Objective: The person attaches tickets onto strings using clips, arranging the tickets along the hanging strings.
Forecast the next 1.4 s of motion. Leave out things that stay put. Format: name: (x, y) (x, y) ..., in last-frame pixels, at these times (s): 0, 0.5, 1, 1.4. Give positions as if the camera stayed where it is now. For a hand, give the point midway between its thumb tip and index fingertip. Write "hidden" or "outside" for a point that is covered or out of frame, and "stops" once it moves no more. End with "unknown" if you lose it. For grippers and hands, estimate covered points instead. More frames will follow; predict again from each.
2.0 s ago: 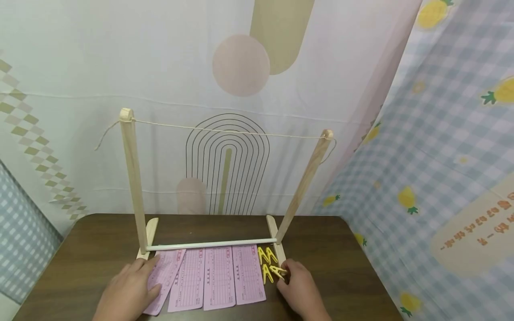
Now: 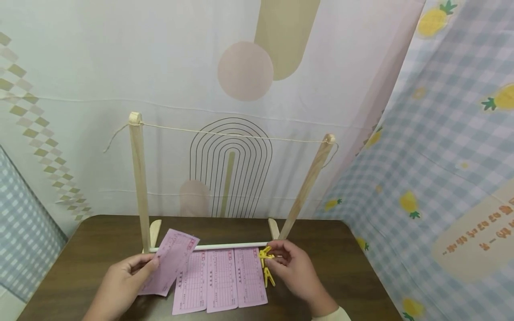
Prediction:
pink paper ticket: (169, 262) (165, 251) (163, 237) (161, 225)
yellow clothespin: (266, 254) (261, 241) (252, 222) (241, 199)
left hand: (162, 258) (158, 245) (156, 232) (153, 221)
right hand: (268, 254) (266, 240) (259, 222) (251, 200)

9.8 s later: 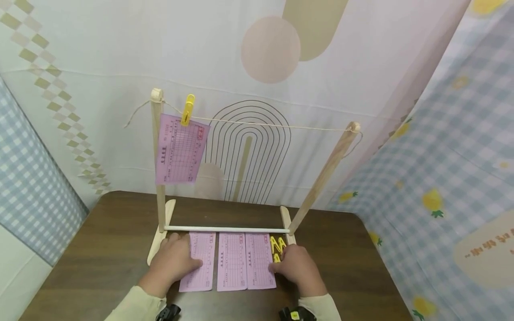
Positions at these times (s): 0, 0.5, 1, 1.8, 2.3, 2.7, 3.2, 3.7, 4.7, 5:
pink paper ticket: (198, 261) (194, 264) (195, 264) (197, 262) (200, 263) (201, 257) (204, 250) (204, 239) (208, 225) (210, 224)
yellow clothespin: (277, 261) (277, 261) (278, 262) (279, 262) (276, 252) (270, 247) (267, 251) (267, 240) (268, 225) (271, 217)
left hand: (199, 251) (197, 252) (196, 249) (195, 251) (197, 254) (199, 252) (200, 248) (200, 240) (203, 226) (205, 221)
right hand: (278, 267) (279, 267) (280, 271) (285, 271) (281, 260) (275, 251) (271, 251) (270, 238) (273, 223) (276, 215)

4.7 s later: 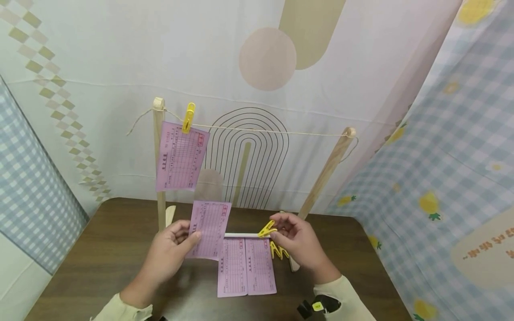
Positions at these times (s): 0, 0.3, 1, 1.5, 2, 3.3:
pink paper ticket: (208, 230) (211, 229) (215, 211) (215, 202) (222, 195) (230, 174)
yellow clothespin: (267, 229) (271, 221) (274, 196) (274, 175) (263, 155) (236, 124)
left hand: (203, 231) (205, 226) (210, 209) (210, 200) (216, 194) (225, 175)
right hand: (272, 227) (276, 219) (280, 196) (281, 174) (271, 153) (240, 113)

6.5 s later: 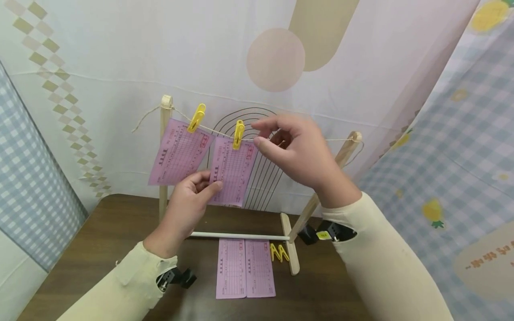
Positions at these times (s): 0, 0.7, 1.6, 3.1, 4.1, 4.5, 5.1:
left hand: (225, 180) (218, 193) (222, 226) (228, 252) (227, 259) (225, 254) (225, 263)
right hand: (255, 136) (265, 180) (275, 219) (287, 251) (284, 257) stops

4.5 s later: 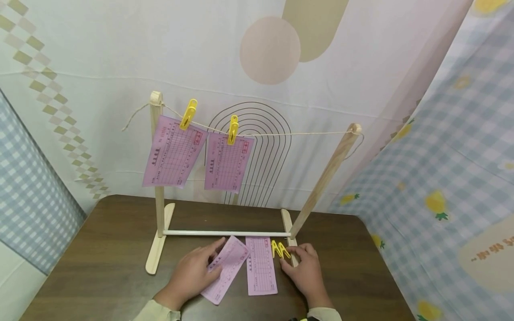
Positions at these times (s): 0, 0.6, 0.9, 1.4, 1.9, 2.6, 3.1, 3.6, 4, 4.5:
pink paper ticket: (224, 269) (226, 269) (226, 267) (227, 267) (227, 261) (240, 248) (244, 234) (249, 217) (251, 210) (259, 198)
yellow clothespin: (284, 250) (284, 250) (287, 248) (288, 245) (290, 243) (291, 235) (293, 221) (301, 193) (303, 169) (306, 138)
left hand: (225, 252) (225, 261) (225, 259) (226, 259) (226, 256) (237, 245) (240, 231) (243, 216) (246, 209) (253, 199)
right hand: (284, 255) (286, 256) (289, 253) (294, 245) (297, 241) (297, 232) (299, 220) (309, 193) (312, 168) (312, 138)

